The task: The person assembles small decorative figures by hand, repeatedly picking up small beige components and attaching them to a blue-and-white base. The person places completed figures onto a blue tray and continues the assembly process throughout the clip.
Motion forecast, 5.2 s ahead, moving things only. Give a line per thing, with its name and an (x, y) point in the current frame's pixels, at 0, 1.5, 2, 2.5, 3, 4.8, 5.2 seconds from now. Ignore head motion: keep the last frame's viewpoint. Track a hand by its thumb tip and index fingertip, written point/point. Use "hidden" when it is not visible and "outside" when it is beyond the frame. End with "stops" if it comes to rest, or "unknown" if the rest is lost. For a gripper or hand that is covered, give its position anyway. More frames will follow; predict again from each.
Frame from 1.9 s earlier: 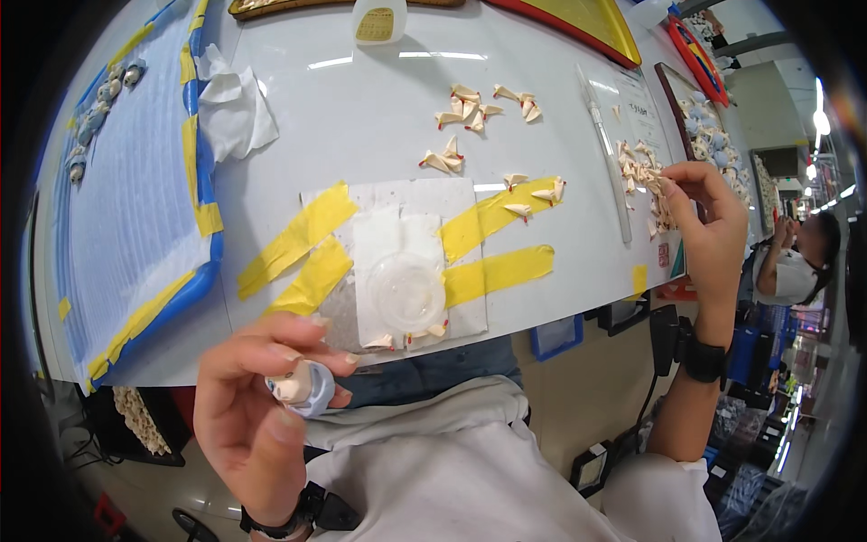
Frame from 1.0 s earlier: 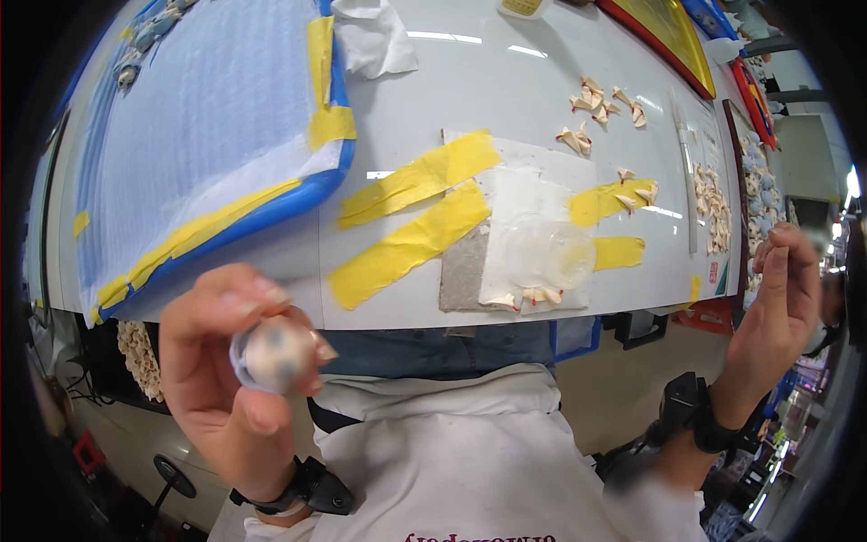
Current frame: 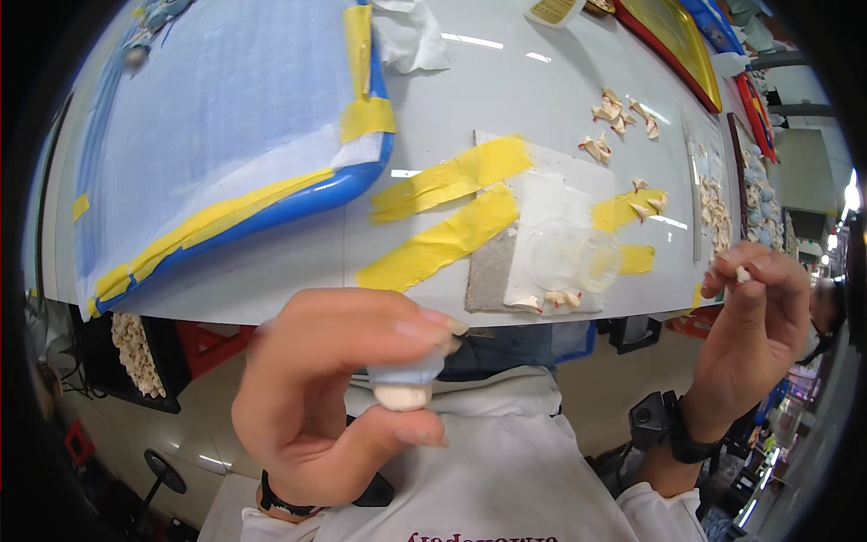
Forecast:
blue-haired figurine head: (404, 375) (551, 424) (612, 407) hidden hidden hidden hidden
blue-haired figurine head: hidden hidden hidden hidden hidden (498, 390) (498, 359)
small beige red-tipped part: (742, 274) (564, 439) hidden hidden hidden hidden hidden
left hand: (459, 449)/(394, 332) (545, 436)/(548, 395) (560, 410)/(592, 373) (152, 289)/(118, 212) (183, 22)/(175, 5) (492, 448)/(500, 366) (502, 419)/(517, 316)
right hand: (753, 284)/(758, 264) (580, 406)/(600, 425) (561, 441)/(594, 323) (778, 263)/(792, 244) (746, 294)/(750, 273) (743, 211)/(744, 200) (759, 268)/(765, 258)

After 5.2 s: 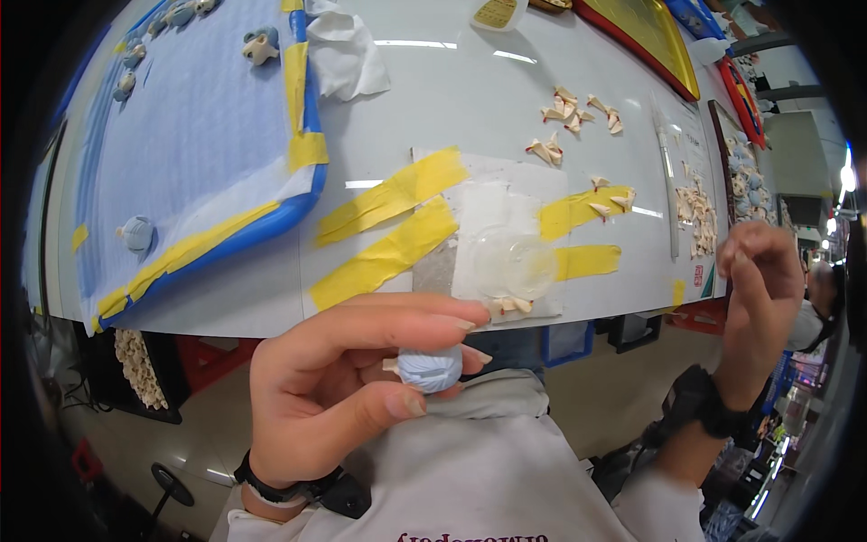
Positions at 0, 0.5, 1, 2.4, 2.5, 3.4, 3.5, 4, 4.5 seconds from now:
blue-haired figurine head: (428, 366) (410, 371) (432, 371) (385, 355) (387, 359) (413, 371) (421, 384) (425, 379) (459, 382)
small beige red-tipped part: hidden (661, 260) (545, 270) hidden hidden hidden hidden hidden hidden
small beige red-tipped part: hidden hidden hidden (576, 132) (577, 130) (608, 261) (602, 257) (549, 263) (513, 386)
left hand: (436, 422)/(445, 324) (466, 445)/(409, 312) (465, 446)/(430, 332) (455, 414)/(381, 315) (453, 415)/(381, 321) (458, 455)/(420, 393) (479, 456)/(424, 375) (457, 459)/(420, 369) (489, 457)/(439, 326)
right hand: (738, 260)/(745, 248) (663, 266)/(683, 244) (557, 263)/(561, 241) (598, 139)/(594, 121) (600, 126)/(594, 112) (615, 279)/(638, 258) (608, 278)/(630, 257) (590, 265)/(595, 261) (519, 390)/(552, 376)

